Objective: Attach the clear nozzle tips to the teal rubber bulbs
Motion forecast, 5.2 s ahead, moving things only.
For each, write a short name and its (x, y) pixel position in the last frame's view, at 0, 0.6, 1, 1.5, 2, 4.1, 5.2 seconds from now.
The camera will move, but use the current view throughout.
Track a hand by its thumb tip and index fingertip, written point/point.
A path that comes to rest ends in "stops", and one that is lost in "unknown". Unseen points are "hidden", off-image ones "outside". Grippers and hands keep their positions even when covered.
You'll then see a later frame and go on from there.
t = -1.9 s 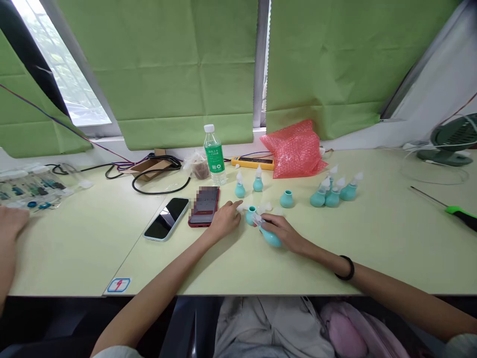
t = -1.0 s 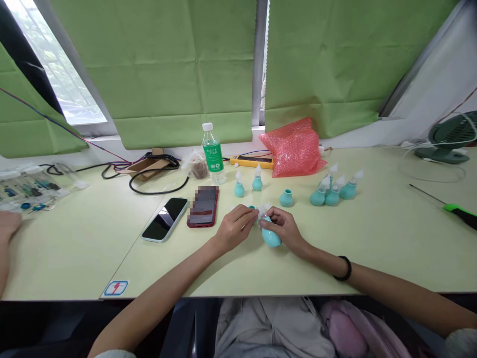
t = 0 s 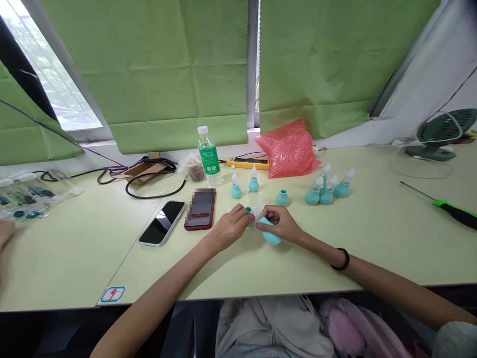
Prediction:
teal rubber bulb: (271, 235) (275, 226) (271, 218) (262, 232) (263, 235) (266, 191) (266, 191)
teal rubber bulb: (253, 186) (253, 186) (253, 186) (253, 186) (253, 186) (253, 186) (258, 198)
clear nozzle tip: (257, 215) (263, 206) (261, 203) (248, 226) (247, 232) hidden hidden
clear nozzle tip: (253, 173) (253, 173) (253, 173) (253, 173) (253, 173) (253, 172) (250, 193)
left hand: (250, 223)/(254, 222) (238, 198)/(244, 204) (234, 215)/(237, 218) (256, 221)/(246, 235) (255, 222)/(240, 233) (232, 217)/(240, 204) (228, 200)/(233, 198)
right hand: (256, 229)/(265, 223) (263, 214)/(266, 214) (264, 208)/(260, 207) (251, 236)/(248, 235) (251, 242)/(251, 242) (251, 182)/(255, 179) (247, 203)/(256, 203)

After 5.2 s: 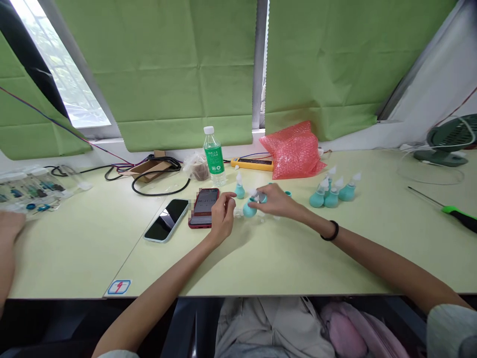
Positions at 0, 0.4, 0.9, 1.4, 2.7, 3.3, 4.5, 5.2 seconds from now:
teal rubber bulb: (250, 209) (254, 197) stops
teal rubber bulb: (262, 198) (264, 209) (266, 222) (278, 233) (273, 244) (274, 242) (269, 240) (269, 237)
clear nozzle tip: (254, 193) (256, 187) (256, 216) (265, 216) (263, 224) (266, 223) (266, 219) (266, 218)
left hand: (233, 199)/(238, 198) (236, 202)/(238, 200) (252, 215)/(253, 225) (246, 205)/(246, 217) (264, 225)/(259, 231) (264, 222)/(265, 229) (262, 222)/(263, 222) (262, 221)/(264, 223)
right hand: (251, 203)/(260, 203) (254, 192)/(260, 188) (259, 224)/(262, 226) (266, 227)/(267, 226) (267, 231)/(256, 218) (270, 230)/(265, 216) (267, 229)/(265, 214) (267, 227)/(266, 212)

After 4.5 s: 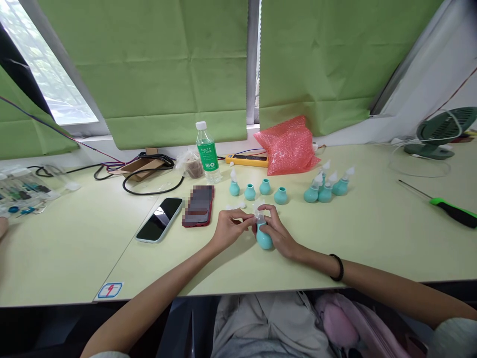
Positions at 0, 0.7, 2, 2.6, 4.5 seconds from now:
teal rubber bulb: (264, 238) (264, 235) (271, 224) (262, 229) (277, 184)
teal rubber bulb: (234, 189) (234, 189) (234, 189) (234, 189) (232, 178)
clear nozzle tip: (260, 217) (261, 216) (259, 207) (249, 227) hidden
clear nozzle tip: (233, 176) (233, 176) (233, 176) (233, 176) (232, 165)
left hand: (256, 219)/(258, 219) (256, 218)/(259, 220) (241, 217)/(245, 218) (255, 216)/(247, 231) (246, 223)/(248, 219)
right hand: (262, 226)/(259, 212) (262, 225)/(260, 210) (262, 211)/(258, 207) (251, 234)/(254, 235) (229, 172)/(236, 175)

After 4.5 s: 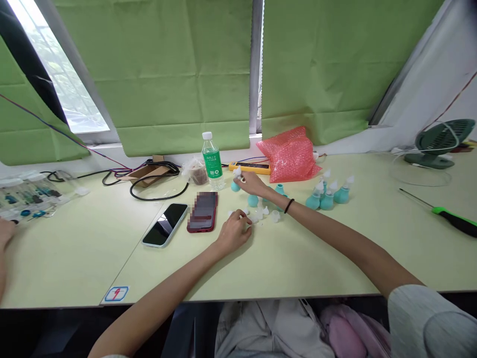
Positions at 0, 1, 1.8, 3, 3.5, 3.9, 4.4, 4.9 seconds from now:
teal rubber bulb: (236, 185) (270, 245) (270, 236) (266, 239) (269, 238) (269, 239) (271, 234) (273, 224)
clear nozzle tip: (237, 173) (256, 229) (260, 220) (262, 219) (261, 219) (261, 220) (262, 216) (264, 212)
left hand: (250, 228)/(252, 225) (247, 209)/(246, 229) (258, 225)/(256, 215) (257, 223)/(260, 224) (257, 220)/(257, 224) (259, 224)/(258, 223) (255, 218)/(257, 222) (241, 220)/(245, 214)
right hand: (234, 179)/(240, 182) (257, 239)/(260, 240) (258, 226)/(257, 225) (258, 230)/(261, 230) (259, 228)/(259, 228) (258, 230)/(262, 230) (260, 224)/(261, 223) (262, 222)/(260, 218)

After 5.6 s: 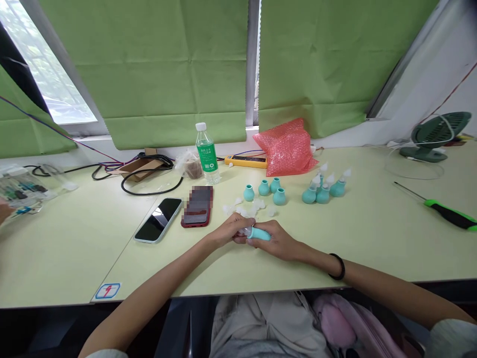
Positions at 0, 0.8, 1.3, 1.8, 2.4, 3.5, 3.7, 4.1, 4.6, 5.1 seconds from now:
teal rubber bulb: (260, 235) (230, 184) (235, 189) stops
teal rubber bulb: (322, 196) (322, 196) (322, 196) (324, 193) (327, 190) (328, 192) (265, 219) (269, 229) (270, 233) (268, 228)
clear nozzle tip: (329, 181) (329, 181) (329, 181) hidden hidden (328, 175) (254, 211) (257, 220) (262, 219) (265, 214)
left hand: (252, 215)/(237, 232) (251, 223)/(253, 214) (251, 224)/(250, 208) (247, 223)/(248, 207) (248, 226)/(250, 212) (270, 238)/(269, 233) (260, 223)/(255, 226) (252, 210)/(252, 227) (260, 218)/(257, 227) (261, 218)/(259, 215)
right hand: (250, 244)/(248, 244) (228, 186)/(229, 183) (230, 187)/(229, 179) (284, 177)/(279, 172) (319, 187)/(338, 173) (322, 187)/(325, 177) (260, 223)/(255, 213) (259, 228)/(258, 228) (262, 230)/(259, 226) (261, 225)/(262, 221)

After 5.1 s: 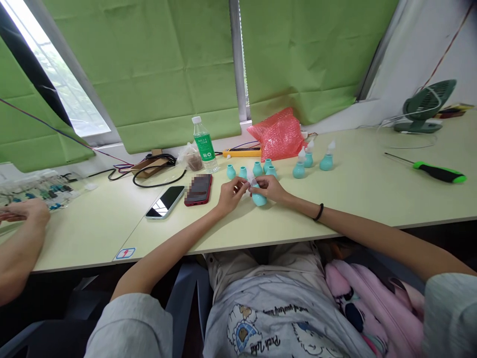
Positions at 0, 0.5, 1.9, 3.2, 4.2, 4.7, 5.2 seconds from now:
teal rubber bulb: (259, 198) (260, 198) (264, 185) (260, 198) stops
left hand: (249, 185)/(248, 185) (248, 184)/(249, 184) (240, 179)/(241, 180) (248, 188)/(246, 191) stops
right hand: (249, 191)/(252, 190) (250, 191)/(252, 190) (253, 187)/(250, 180) (251, 190)/(249, 188) stops

